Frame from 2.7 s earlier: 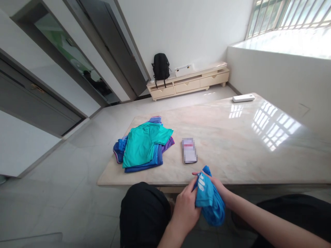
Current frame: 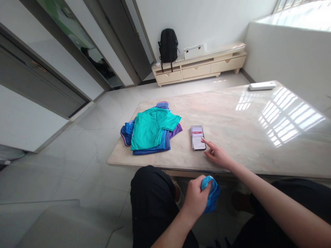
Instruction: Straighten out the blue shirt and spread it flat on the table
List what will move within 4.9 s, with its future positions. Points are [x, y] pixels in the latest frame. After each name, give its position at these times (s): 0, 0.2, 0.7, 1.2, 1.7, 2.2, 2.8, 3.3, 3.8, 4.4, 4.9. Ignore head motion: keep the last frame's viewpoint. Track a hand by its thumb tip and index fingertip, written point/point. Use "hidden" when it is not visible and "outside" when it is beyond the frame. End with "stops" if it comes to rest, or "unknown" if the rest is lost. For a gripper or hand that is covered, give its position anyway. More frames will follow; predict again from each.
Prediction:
blue shirt with white lettering: [212, 193] [212, 192] [214, 192] [218, 188] [215, 187] [213, 188] [222, 178] [223, 174] [218, 182] [217, 195] [211, 197]
left hand: [212, 179]/[207, 191] [213, 180]/[208, 191] [209, 175]/[211, 183] [215, 177]/[215, 178] [208, 171]/[211, 173] [208, 171]/[205, 169] [215, 174]/[213, 177] [210, 178]/[211, 181] [196, 177]/[199, 179] [182, 189]/[186, 185] [165, 181]/[170, 177]
right hand: [206, 152]/[202, 139] [207, 153]/[202, 139] [207, 163]/[202, 163] [216, 178]/[211, 178] [217, 173]/[212, 173] [212, 189]/[209, 179] [225, 153]/[217, 150] [231, 146]/[224, 144] [253, 156]/[248, 156] [278, 187]/[272, 184] [298, 194]/[291, 189]

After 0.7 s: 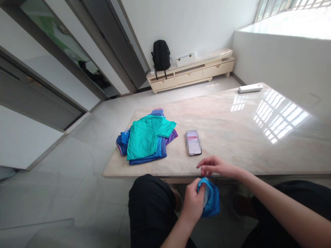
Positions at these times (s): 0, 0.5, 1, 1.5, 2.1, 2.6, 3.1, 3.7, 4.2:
blue shirt with white lettering: [210, 197] [214, 193] [211, 192] [209, 194] [218, 182] [219, 177] [215, 186] [213, 200] [207, 203]
left hand: [205, 180]/[207, 188] [210, 182]/[211, 182] [204, 176]/[207, 178] [203, 176]/[201, 174] [210, 178]/[210, 182] [206, 183]/[208, 186] [191, 183]/[195, 185] [177, 197]/[181, 193] [160, 190]/[166, 185]
right hand: [202, 167]/[197, 168] [212, 182]/[208, 183] [212, 177]/[209, 177] [208, 194]/[206, 184] [219, 156]/[212, 154] [225, 148]/[219, 147] [247, 157]/[242, 157] [272, 187]/[267, 185] [289, 193]/[284, 188]

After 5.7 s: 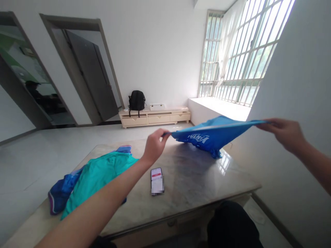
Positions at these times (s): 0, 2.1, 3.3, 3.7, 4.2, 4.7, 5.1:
blue shirt with white lettering: [213, 134] [200, 169] [183, 170] [183, 172] stops
left hand: [171, 136]/[171, 136] [181, 205]/[180, 192] outside outside outside outside [173, 192]/[177, 190]

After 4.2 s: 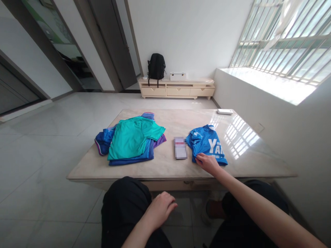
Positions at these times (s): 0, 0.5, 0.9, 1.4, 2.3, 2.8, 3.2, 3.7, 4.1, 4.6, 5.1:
blue shirt with white lettering: [206, 145] [206, 144] [207, 145] [207, 145] [211, 148] [259, 206] [234, 111] [219, 139] [219, 147] [213, 148] [214, 148]
left hand: [176, 205]/[176, 205] [180, 201]/[181, 203] [195, 158]/[198, 157] [191, 159]/[196, 160] [198, 158]/[200, 156] [209, 128]/[213, 130] [219, 95]/[218, 96] [209, 150]/[209, 151] [215, 143]/[213, 140] [202, 147]/[194, 140] [209, 140]/[205, 133]
right hand: [197, 159]/[198, 161] [203, 161]/[200, 159] [222, 162]/[221, 157] [225, 161]/[224, 161] [238, 163]/[236, 161] [300, 134]/[289, 132] [276, 87]/[276, 90] [238, 149]/[238, 152] [226, 144]/[223, 142] [218, 140]/[219, 135] [216, 139]/[217, 133]

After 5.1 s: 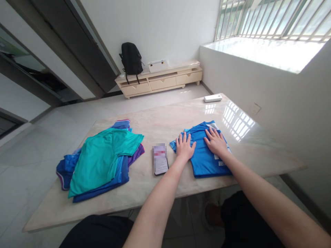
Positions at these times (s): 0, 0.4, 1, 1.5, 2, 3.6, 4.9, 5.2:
blue shirt with white lettering: [204, 149] [204, 149] [205, 148] [204, 150] [206, 149] hidden [214, 150] [214, 150]
teal green shirt: [101, 159] [101, 159] [101, 159] [101, 159] [101, 159] [101, 159] [140, 208] outside
left hand: [195, 142]/[190, 134] [186, 150]/[182, 141] [204, 147]/[198, 137] [206, 158]/[201, 145] [213, 179]/[217, 167] [109, 181]/[109, 175] [167, 234]/[172, 233] unknown

